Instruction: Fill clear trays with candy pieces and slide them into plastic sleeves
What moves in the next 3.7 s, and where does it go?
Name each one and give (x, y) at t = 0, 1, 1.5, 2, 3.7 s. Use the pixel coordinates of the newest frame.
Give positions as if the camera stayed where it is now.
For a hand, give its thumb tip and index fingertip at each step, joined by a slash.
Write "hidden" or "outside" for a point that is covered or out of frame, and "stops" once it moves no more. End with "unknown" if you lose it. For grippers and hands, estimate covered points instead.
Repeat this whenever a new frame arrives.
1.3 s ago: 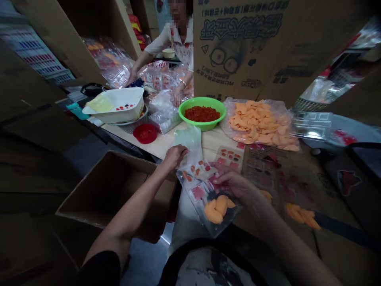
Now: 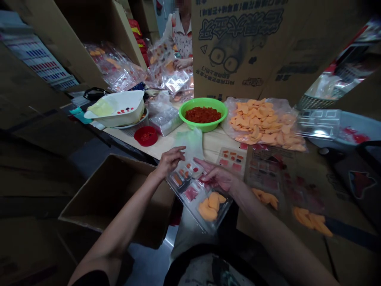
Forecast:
clear tray of candy: (199, 193) (210, 174) (204, 169) (195, 169) (200, 168)
clear plastic sleeve: (189, 151) (190, 149) (192, 150) (190, 154) (196, 165)
left hand: (181, 159)/(183, 163) (185, 161)/(198, 152) (187, 170)/(202, 161) (196, 198)/(196, 170) (195, 161)/(198, 151)
right hand: (203, 181)/(194, 161) (213, 164)/(207, 156) (208, 160)/(207, 145) (198, 164)/(199, 155) (199, 165)/(194, 164)

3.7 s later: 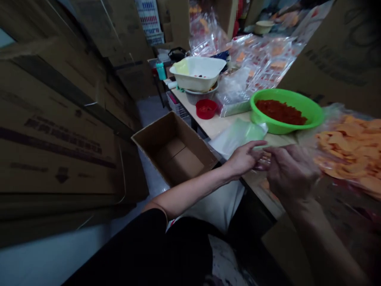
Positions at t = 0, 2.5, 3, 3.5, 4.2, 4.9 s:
clear tray of candy: hidden hidden (361, 199) outside (380, 235) (316, 218)
clear plastic sleeve: hidden (247, 138) (249, 150) (277, 158) (281, 160) (290, 162)
left hand: (261, 149)/(269, 141) (243, 147)/(243, 138) (237, 150)/(233, 137) (262, 154)/(266, 140) (269, 163)/(266, 163) (281, 160)/(283, 162)

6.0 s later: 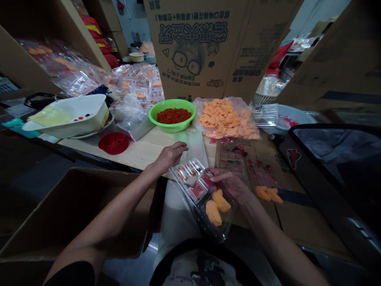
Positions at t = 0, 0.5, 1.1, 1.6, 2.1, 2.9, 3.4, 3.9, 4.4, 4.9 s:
clear tray of candy: (203, 195) (209, 181) (208, 184) (202, 172) (195, 167) (191, 160) (174, 153) (154, 147) stops
clear tray of candy: (232, 162) (232, 162) (232, 162) (232, 162) (232, 162) (232, 162) (232, 162) (232, 162) (239, 169) (242, 170)
clear plastic sleeve: (191, 151) (190, 152) (191, 155) (191, 153) (192, 159) (190, 154) (175, 153) (154, 147) stops
left hand: (181, 153)/(189, 151) (179, 159)/(191, 152) (178, 165)/(192, 159) (181, 170)/(196, 159) (196, 192)/(195, 173) (190, 180)/(182, 166) (173, 172)/(176, 170) (168, 164)/(165, 156) (229, 193)/(228, 177) (222, 191)/(224, 187)
right hand: (212, 182)/(204, 176) (217, 176)/(212, 169) (215, 176)/(207, 169) (209, 164)/(206, 156) (203, 166)/(202, 158) (187, 169)/(185, 167) (176, 187)/(172, 184) (245, 180)/(241, 176) (238, 173)/(238, 168) (242, 172)/(242, 168)

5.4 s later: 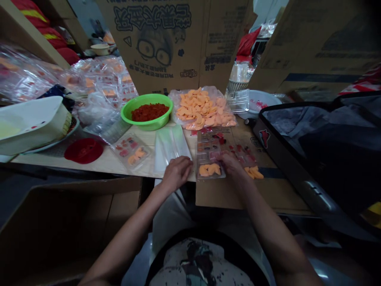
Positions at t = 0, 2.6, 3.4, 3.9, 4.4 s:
clear tray of candy: hidden (209, 156) (210, 162) (212, 164) (182, 192)
left hand: (191, 167)/(193, 166) (196, 167)/(197, 157) (172, 167)/(175, 166) (168, 155)/(168, 159) (167, 157)/(172, 153)

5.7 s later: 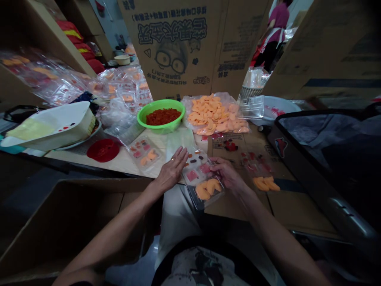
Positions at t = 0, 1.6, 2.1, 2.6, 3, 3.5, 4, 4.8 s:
clear tray of candy: (202, 177) (187, 164) (186, 165) (182, 154) (153, 155) (144, 149) stops
clear tray of candy: (260, 172) (260, 172) (260, 172) (260, 172) (260, 172) (257, 170) (253, 172) (238, 173)
clear plastic sleeve: (183, 153) (182, 153) (181, 152) (181, 150) (153, 155) (144, 149) stops
left hand: (176, 168)/(190, 154) (195, 185)/(184, 165) (195, 184)/(180, 164) (182, 173)/(177, 158) (169, 175)/(174, 166) (158, 161)/(154, 152) (234, 186)/(233, 166) (231, 194)/(233, 191)
right hand: (211, 171)/(209, 162) (183, 160)/(183, 157) (184, 159)/(183, 157) (180, 173)/(175, 169) (182, 194)/(172, 190) (259, 167)/(257, 162) (258, 169)/(257, 162) (244, 169)/(242, 169)

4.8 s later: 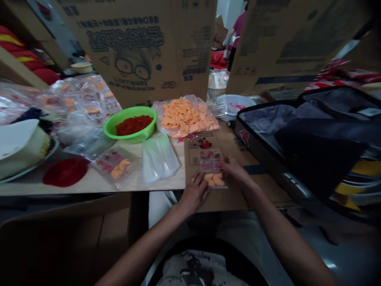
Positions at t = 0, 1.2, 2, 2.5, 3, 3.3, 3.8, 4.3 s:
clear tray of candy: (213, 169) (210, 175) (182, 204) (186, 185) (186, 183) (184, 180) (187, 189) hidden
left hand: (209, 191)/(210, 188) (165, 171)/(166, 172) (163, 176)/(166, 172) (154, 176)/(161, 165) (154, 176)/(165, 164) (154, 178)/(165, 163) (146, 178)/(161, 160) (147, 181)/(162, 164)
right hand: (218, 165)/(217, 164) (216, 171)/(215, 164) (185, 188)/(178, 182) (187, 175)/(183, 171) (188, 170)/(185, 166) (188, 169)/(185, 165) (188, 176)/(182, 175) unknown

